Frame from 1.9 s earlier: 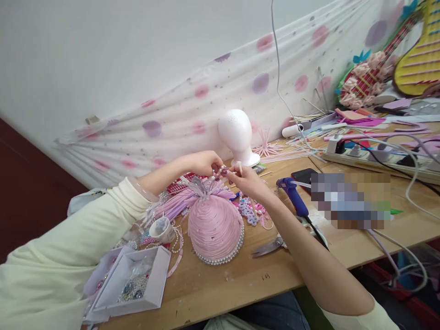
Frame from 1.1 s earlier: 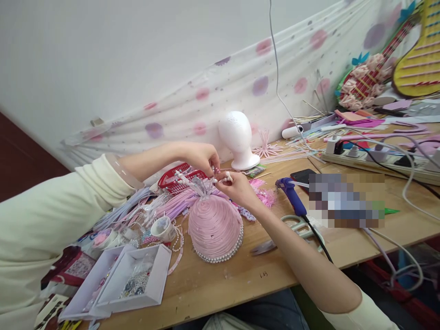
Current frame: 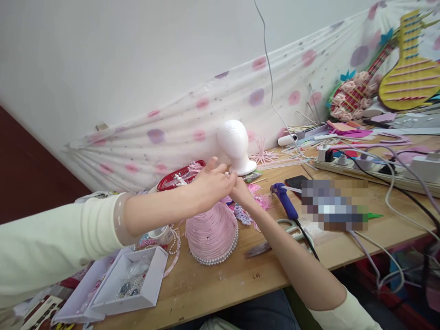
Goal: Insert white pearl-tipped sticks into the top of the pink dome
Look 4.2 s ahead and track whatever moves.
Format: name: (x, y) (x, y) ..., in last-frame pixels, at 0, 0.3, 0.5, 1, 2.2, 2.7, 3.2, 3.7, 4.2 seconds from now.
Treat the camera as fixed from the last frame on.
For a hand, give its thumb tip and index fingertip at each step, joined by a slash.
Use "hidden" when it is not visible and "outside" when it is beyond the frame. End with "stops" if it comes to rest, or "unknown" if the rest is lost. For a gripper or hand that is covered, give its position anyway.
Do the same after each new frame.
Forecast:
thin wooden stick: (227, 179) (228, 178) (229, 178) (225, 181) (221, 183) (226, 182) (216, 189) (244, 182) (228, 186)
left hand: (212, 188)/(228, 182) (206, 202)/(211, 203) (206, 197)/(212, 199) (202, 196)/(208, 195) (194, 197)/(198, 192) (198, 198)/(197, 194) (200, 196)/(205, 194) (195, 194)/(198, 194) (195, 194)/(198, 194)
right hand: (222, 185)/(223, 189) (220, 185)/(218, 187) (220, 185)/(222, 188) (215, 189)/(215, 184) (217, 189)/(215, 187) (215, 183)/(217, 186) (203, 198)/(205, 194) (254, 167)/(240, 180) (234, 169)/(228, 188)

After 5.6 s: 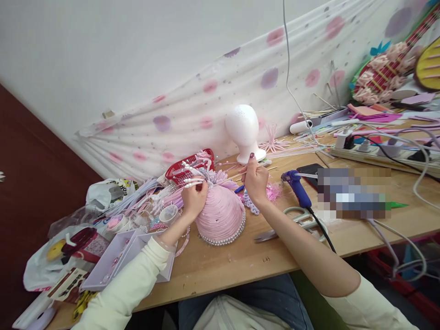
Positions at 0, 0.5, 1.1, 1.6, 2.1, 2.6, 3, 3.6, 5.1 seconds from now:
bunch of white pearl-tipped sticks: (192, 174) (193, 173) (193, 173) (196, 170) (197, 171) (204, 166) (209, 163) (208, 161) (203, 172)
left hand: (203, 182)/(205, 181) (204, 182)/(206, 181) (204, 181)/(206, 182) (206, 179)/(208, 184) (204, 176)/(201, 175) (206, 169)/(209, 167) (205, 165)/(206, 167) (204, 166)/(205, 160) (197, 182)/(199, 172)
right hand: (252, 154)/(240, 174) (260, 151)/(246, 172) (258, 151)/(245, 173) (247, 155)/(239, 176) (261, 153)/(250, 171) (245, 159)/(240, 178) (248, 159)/(240, 179) (262, 154)/(248, 174) (253, 158)/(242, 177)

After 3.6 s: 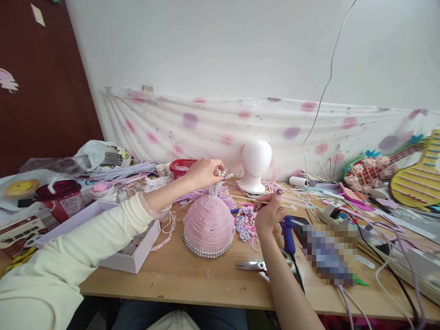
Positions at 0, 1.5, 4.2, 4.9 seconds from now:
thin wooden stick: (257, 202) (254, 202) hidden (257, 222)
bunch of white pearl-tipped sticks: (221, 173) (216, 181) (208, 177) (208, 177)
left hand: (221, 177)/(223, 172) (214, 189)/(218, 180) (148, 181)/(148, 178) (127, 131)/(131, 130)
right hand: (279, 191)/(258, 202) (270, 191)/(251, 202) unknown

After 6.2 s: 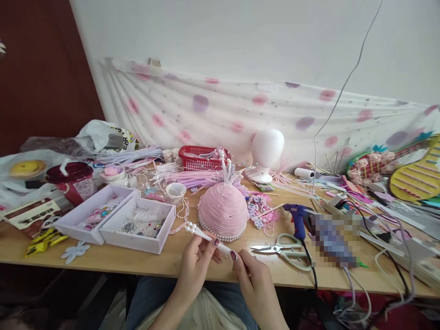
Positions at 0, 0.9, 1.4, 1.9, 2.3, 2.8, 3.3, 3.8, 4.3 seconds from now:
bunch of white pearl-tipped sticks: (210, 239) (204, 239) (206, 236) (199, 251) (205, 267) (201, 249) (203, 263) (192, 247) (193, 247)
blue hot glue gun: (297, 216) (297, 216) (297, 216) (297, 216) (297, 216) (297, 216) (297, 216) (299, 218) (313, 217)
left hand: (219, 240)/(218, 242) (222, 247)/(221, 245) (222, 248)/(221, 243) (220, 250)/(223, 250) (224, 255)/(230, 255) (225, 244)/(222, 243) (225, 252)/(227, 252) (214, 241)/(210, 238) (214, 242)/(209, 239)
right hand: (234, 255)/(236, 273) (226, 258)/(226, 277) (226, 260)/(223, 275) (228, 259)/(226, 275) (233, 254)/(232, 272) (234, 253)/(233, 268) (237, 250)/(233, 260) (302, 226)/(313, 228) (311, 211)/(309, 221)

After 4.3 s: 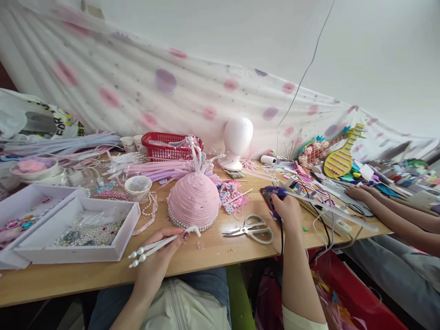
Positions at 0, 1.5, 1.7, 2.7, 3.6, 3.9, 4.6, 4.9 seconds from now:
bunch of white pearl-tipped sticks: (160, 245) (150, 237) (151, 237) (157, 239) (158, 238) (155, 242) (144, 154) (167, 145)
blue hot glue gun: (274, 197) (234, 239) (234, 239) (231, 242) (237, 239) (272, 195) (268, 205) (268, 205)
left hand: (184, 235)/(180, 232) (170, 230)/(166, 231) (169, 230)/(167, 230) (171, 233)/(169, 233) (173, 232)/(172, 231) (175, 236)/(171, 235) (177, 164)/(171, 159) (182, 161)/(183, 159)
right hand: (272, 193)/(270, 201) (233, 235)/(224, 248) (233, 235)/(224, 246) (231, 234)/(229, 255) (241, 228)/(224, 236) (265, 187)/(262, 195) (261, 220)/(266, 232) (240, 215)/(244, 226)

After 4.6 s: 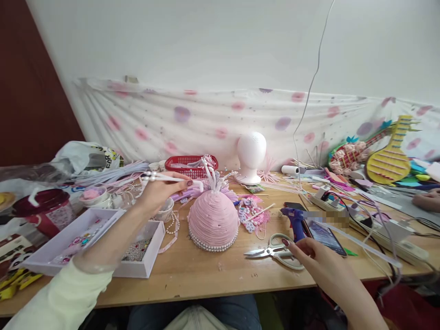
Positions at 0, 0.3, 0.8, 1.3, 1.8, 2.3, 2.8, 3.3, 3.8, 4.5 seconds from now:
thin wooden stick: (262, 211) (262, 211) (262, 211) (262, 211) (262, 211) (260, 208) (259, 199) (248, 205) (244, 201) (242, 201)
bunch of white pearl-tipped sticks: (166, 179) (185, 168) (200, 170) (205, 169) (207, 171) (209, 170) stops
left hand: (193, 185)/(188, 181) (198, 181)/(199, 179) (203, 184)/(203, 182) (205, 184)/(206, 182) (207, 184)/(207, 182) (207, 183)/(209, 182) (209, 181)/(212, 181) (206, 184)/(211, 182) (206, 185)/(210, 186) (206, 184)/(209, 186)
right hand: (286, 239)/(295, 254) (259, 233)/(267, 247) (252, 237)/(259, 248) (252, 238)/(259, 249) (255, 229)/(259, 239) (259, 212)/(254, 212) (258, 197)/(260, 199) (230, 203)/(233, 202) (228, 198)/(234, 202) (228, 195)/(233, 201)

